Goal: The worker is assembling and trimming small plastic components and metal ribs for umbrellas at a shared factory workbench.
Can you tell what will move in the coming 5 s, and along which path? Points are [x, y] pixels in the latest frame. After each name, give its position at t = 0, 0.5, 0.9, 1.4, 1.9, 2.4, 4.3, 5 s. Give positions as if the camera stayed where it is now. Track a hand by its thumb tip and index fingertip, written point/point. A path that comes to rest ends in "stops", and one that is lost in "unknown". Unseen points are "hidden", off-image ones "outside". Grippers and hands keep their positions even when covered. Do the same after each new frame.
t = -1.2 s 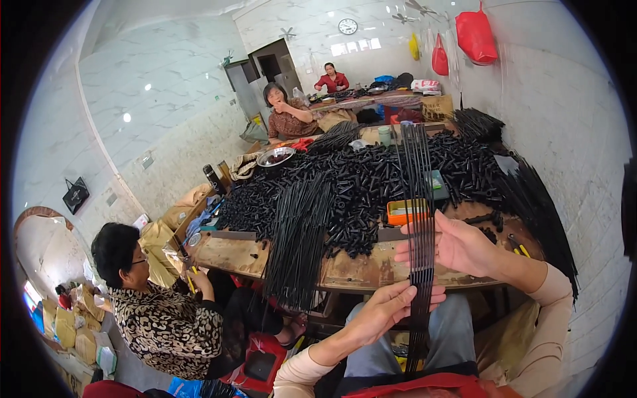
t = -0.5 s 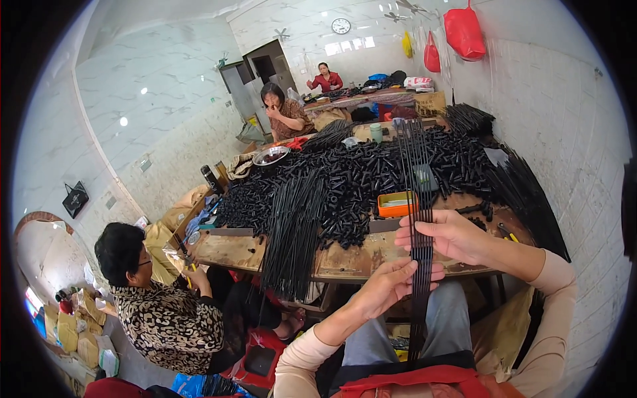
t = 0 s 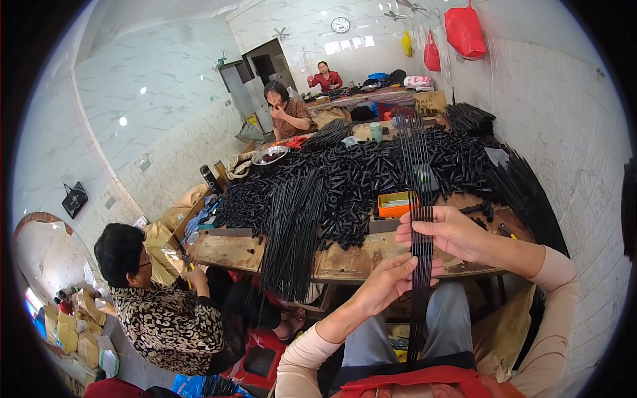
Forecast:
bundle of black umbrella ribs: [421, 244] [416, 245] [396, 260] [398, 252] [397, 248] [397, 238] [394, 251] [394, 250]
left hand: [416, 257]/[432, 256] [394, 240]/[419, 245] [381, 212]/[395, 217] [395, 264]/[398, 253] [396, 260]/[399, 248] [396, 260]/[399, 247] [392, 242]/[394, 234] [395, 244]/[398, 236]
right hand: [416, 226]/[401, 218] [413, 274]/[403, 270] [394, 287]/[387, 286] [394, 285]/[388, 280] [404, 268]/[399, 253] [398, 215]/[393, 223] [419, 246]/[400, 231] [415, 247]/[405, 234]

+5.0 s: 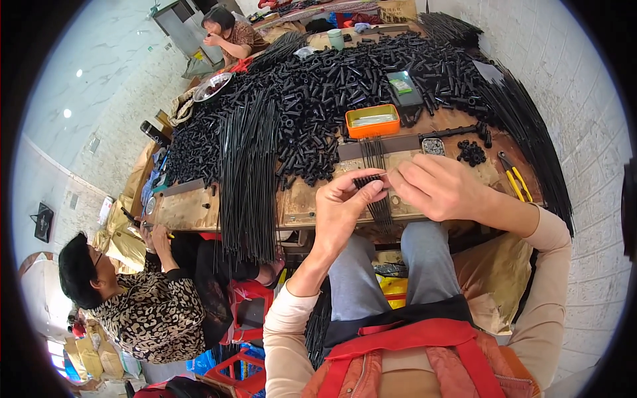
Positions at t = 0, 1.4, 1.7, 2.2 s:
thin silver wire: [385, 175] [356, 183] [348, 205] [402, 245]
left hand: [378, 185]/[380, 171] [376, 192]/[377, 171] [388, 232]/[391, 196] [379, 221]/[400, 196]
right hand: [407, 189]/[394, 173] [410, 187]/[392, 176] [415, 150]/[412, 147] [376, 120]/[376, 120]

